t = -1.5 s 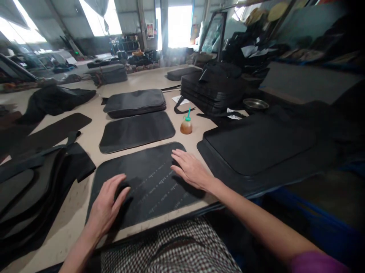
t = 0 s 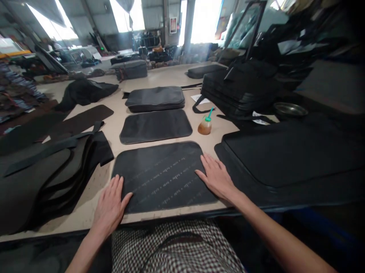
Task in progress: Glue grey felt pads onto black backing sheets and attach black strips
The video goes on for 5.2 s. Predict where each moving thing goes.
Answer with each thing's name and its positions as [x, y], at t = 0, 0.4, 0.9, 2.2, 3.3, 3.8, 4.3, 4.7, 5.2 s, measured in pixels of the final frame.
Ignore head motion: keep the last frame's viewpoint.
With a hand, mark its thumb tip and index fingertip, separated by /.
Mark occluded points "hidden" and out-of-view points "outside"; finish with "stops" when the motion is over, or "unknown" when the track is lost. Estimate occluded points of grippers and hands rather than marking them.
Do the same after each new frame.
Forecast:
black backing sheet with printed lettering: [162, 176] [164, 178] [165, 177] [161, 127] [157, 128] stops
dark grey felt pad: [30, 174] [30, 174] [30, 174] [30, 174] [7, 178] outside [103, 167] [164, 184] [162, 183]
left hand: [130, 194]/[123, 177] [132, 157]/[130, 150] [132, 157]/[128, 153] [119, 121]/[114, 122] [29, 139]/[32, 138] unknown
right hand: [197, 170]/[200, 157] [192, 151]/[191, 143] [190, 149]/[193, 144] [183, 115]/[185, 118] [187, 166]/[184, 162] [187, 166]/[183, 162] [193, 155]/[179, 155] [210, 180]/[213, 163] [209, 163]/[212, 155]

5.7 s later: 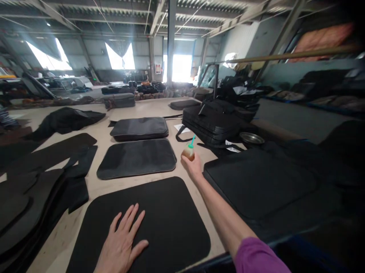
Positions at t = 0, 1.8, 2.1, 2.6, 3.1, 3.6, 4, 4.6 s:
glue bottle with green nozzle: hidden outside [86, 227] [115, 192] [187, 177] [215, 195] [242, 236] [195, 258]

